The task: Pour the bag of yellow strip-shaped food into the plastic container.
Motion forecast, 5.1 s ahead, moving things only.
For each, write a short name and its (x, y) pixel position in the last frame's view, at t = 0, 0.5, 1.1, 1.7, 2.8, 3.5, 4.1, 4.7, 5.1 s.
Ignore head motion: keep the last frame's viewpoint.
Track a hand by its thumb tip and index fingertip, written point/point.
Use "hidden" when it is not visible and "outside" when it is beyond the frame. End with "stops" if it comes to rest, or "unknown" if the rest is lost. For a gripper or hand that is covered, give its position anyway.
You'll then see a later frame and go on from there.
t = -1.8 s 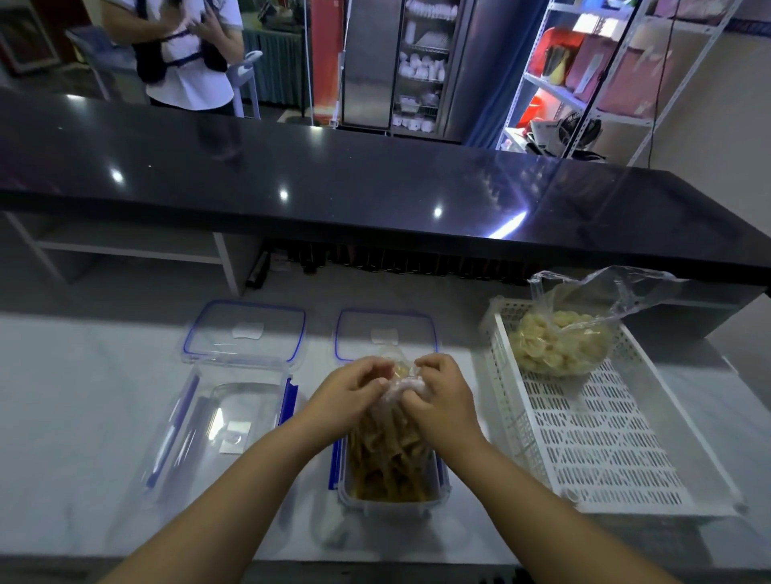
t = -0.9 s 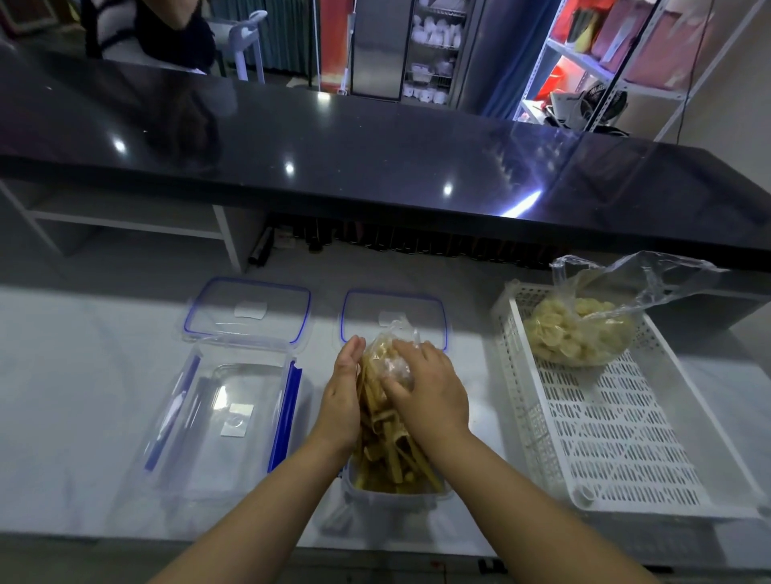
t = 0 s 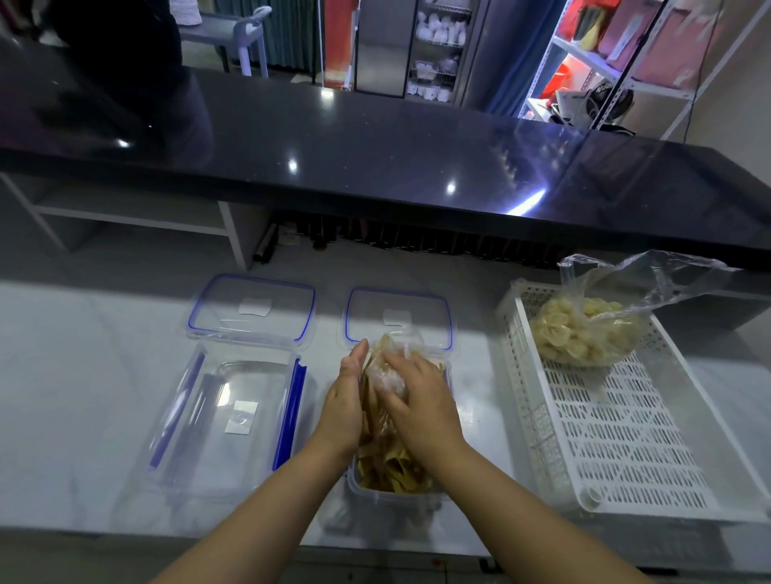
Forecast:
clear plastic bag for yellow strips: (385, 397) (412, 381) (412, 364) (420, 347) (422, 391) (418, 408) (429, 378) (412, 401) (392, 412)
yellow strip-shaped food: (383, 443) (399, 428) (409, 430) (411, 439) (396, 434) stops
left hand: (352, 354)/(371, 339) (372, 344)/(406, 343) (431, 449)/(388, 365) (417, 405)/(377, 346) (368, 371)/(384, 354) (374, 350)/(383, 333) (383, 381)/(382, 345) (376, 412)/(368, 363) (359, 400)/(349, 362)
right hand: (376, 380)/(378, 355) (415, 339)/(406, 340) (412, 311)/(406, 312) (424, 293)/(419, 295) (415, 402)/(403, 379) (414, 414)/(401, 389) (421, 363)/(414, 344) (406, 414)/(397, 382) (383, 436)/(370, 392)

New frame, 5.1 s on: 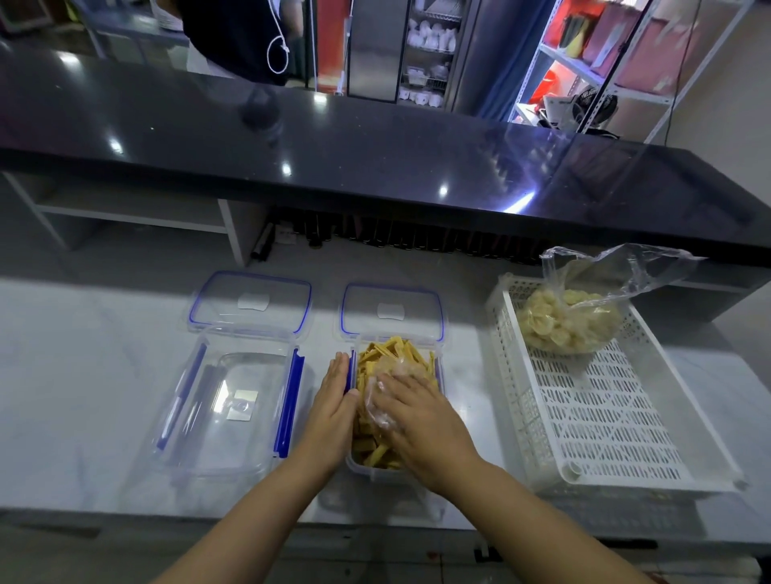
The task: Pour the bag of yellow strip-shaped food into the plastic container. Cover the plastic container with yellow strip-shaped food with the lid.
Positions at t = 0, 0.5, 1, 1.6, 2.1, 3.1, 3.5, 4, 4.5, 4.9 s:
clear plastic bag for yellow strips: (385, 395) (424, 401) (484, 375) (620, 396) (611, 421) (614, 399) stops
clear lid with blue rim: (392, 312) (392, 312) (392, 312) (392, 312) (392, 312) (392, 312) (392, 312) (397, 302) (413, 306) (401, 363)
left hand: (355, 383)/(344, 349) (353, 373)/(345, 339) (494, 411)/(465, 299) (597, 377)/(619, 354) (618, 393)/(628, 367) (453, 331)/(468, 318) (355, 310)/(356, 301) (354, 304)/(347, 294) (371, 269)/(352, 270) (365, 364)/(350, 329)
right hand: (377, 416)/(365, 376) (416, 377)/(401, 359) (503, 339)/(487, 331) (667, 342)/(643, 339) (653, 396)/(661, 392) (540, 330)/(535, 328) (454, 321)/(451, 317) (450, 317)/(448, 313) (473, 329)/(474, 319) (439, 421)/(447, 417)

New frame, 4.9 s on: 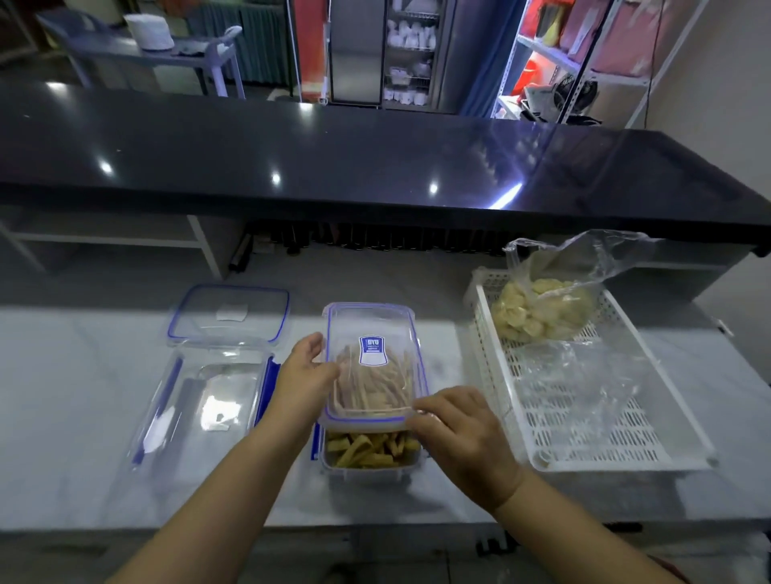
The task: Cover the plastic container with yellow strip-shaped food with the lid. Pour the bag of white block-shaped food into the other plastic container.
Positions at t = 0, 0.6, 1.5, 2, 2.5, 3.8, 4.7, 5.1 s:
clear lid with blue rim: (373, 364) (373, 390) (372, 395) (373, 397) (373, 394) (376, 387) (382, 373) (382, 373)
clear plastic bag for white blocks: (554, 289) (554, 289) (554, 289) (554, 289) (554, 289) (554, 289) (552, 290) (567, 269)
white block-shaped food: (540, 311) (540, 311) (540, 311) (540, 311) (540, 311) (540, 311) (539, 312) (555, 293)
left hand: (334, 368)/(319, 334) (333, 384)/(327, 360) (340, 384)/(326, 370) (342, 390)/(320, 377) (336, 386)/(327, 368) (358, 343)/(357, 315) (520, 256)/(526, 248) (611, 179)/(609, 175)
right hand: (404, 419)/(412, 414) (401, 446)/(402, 432) (402, 384)/(404, 366) (406, 385)/(409, 366) (406, 383)/(412, 388) (406, 364)/(414, 353) (635, 233)/(639, 236) (616, 171)/(622, 169)

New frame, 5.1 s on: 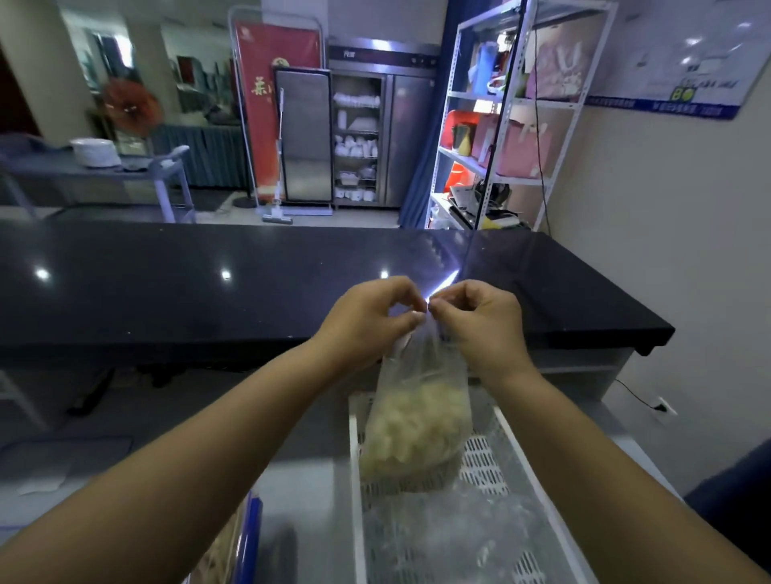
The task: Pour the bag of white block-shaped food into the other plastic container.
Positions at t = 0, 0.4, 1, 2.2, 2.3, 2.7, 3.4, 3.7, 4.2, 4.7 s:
clear plastic bag for white blocks: (418, 403) (372, 381) (42, 445) outside outside outside outside outside outside outside
white block-shaped food: (417, 427) (372, 415) (53, 484) outside outside outside outside outside outside outside
left hand: (422, 315)/(420, 310) (386, 249)/(374, 251) outside outside outside outside outside outside outside outside
right hand: (431, 304)/(431, 305) (381, 238)/(385, 216) (83, 436)/(84, 409) outside outside outside outside outside outside outside

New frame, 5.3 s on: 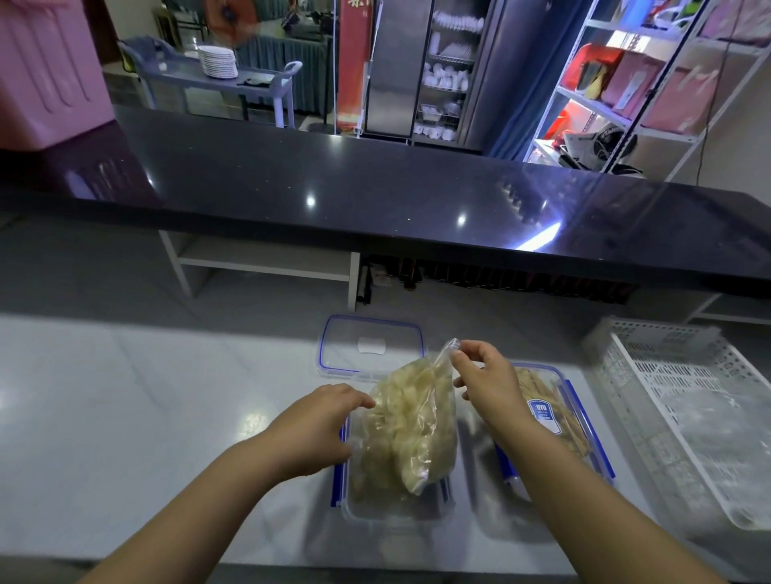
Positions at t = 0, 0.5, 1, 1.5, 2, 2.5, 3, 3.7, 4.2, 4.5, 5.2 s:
clear plastic bag for white blocks: (410, 419) (416, 417) (396, 414) (397, 404) (392, 407) (389, 438) (381, 425) (405, 378) (413, 372) (420, 371) (391, 435)
white block-shaped food: (405, 434) (413, 436) (395, 441) (395, 440) (387, 450) (387, 459) (388, 455) (393, 442) (396, 445) (396, 446) (394, 454)
left hand: (355, 440)/(379, 395) (412, 442)/(412, 442) (381, 335)/(383, 342) (362, 341)/(369, 331) (352, 381)/(352, 359) (359, 389)/(366, 365) (349, 376)/(379, 366) (353, 351)/(381, 347) (354, 354)/(387, 353) (348, 359)/(373, 352) (357, 384)/(362, 365)
right hand: (453, 348)/(454, 345) (439, 339)/(436, 350) (411, 324)/(411, 328) (419, 339)/(410, 341) (382, 383)/(400, 362) (398, 432)/(389, 400) (380, 425)/(379, 371) (419, 324)/(407, 333) (432, 323)/(418, 330) (445, 330)/(429, 334) (408, 432)/(394, 396)

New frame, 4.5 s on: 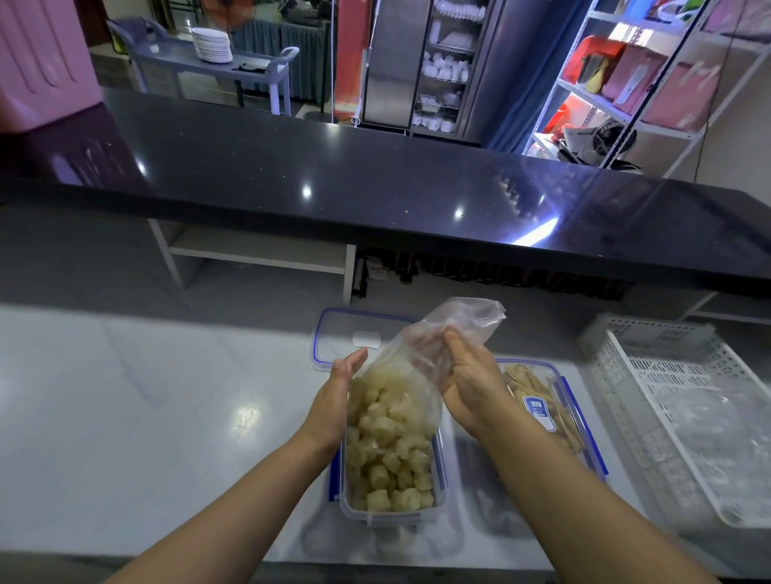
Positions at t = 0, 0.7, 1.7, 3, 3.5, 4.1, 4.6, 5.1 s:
clear plastic bag for white blocks: (416, 367) (386, 431) (402, 421) (424, 361) (447, 370) (459, 383) (523, 402) (721, 400)
left hand: (343, 354)/(368, 347) (351, 379)/(357, 359) (345, 382)/(355, 362) (407, 341)/(412, 346) (385, 346)/(392, 338) (376, 336)/(394, 342) (481, 398)/(488, 372) (669, 380)/(666, 373)
right hand: (442, 325)/(426, 330) (402, 428)/(389, 392) (400, 401)/(384, 397) (427, 345)/(429, 326) (445, 362)/(445, 365) (461, 387)/(457, 384) (530, 398)/(523, 392) (734, 396)/(732, 392)

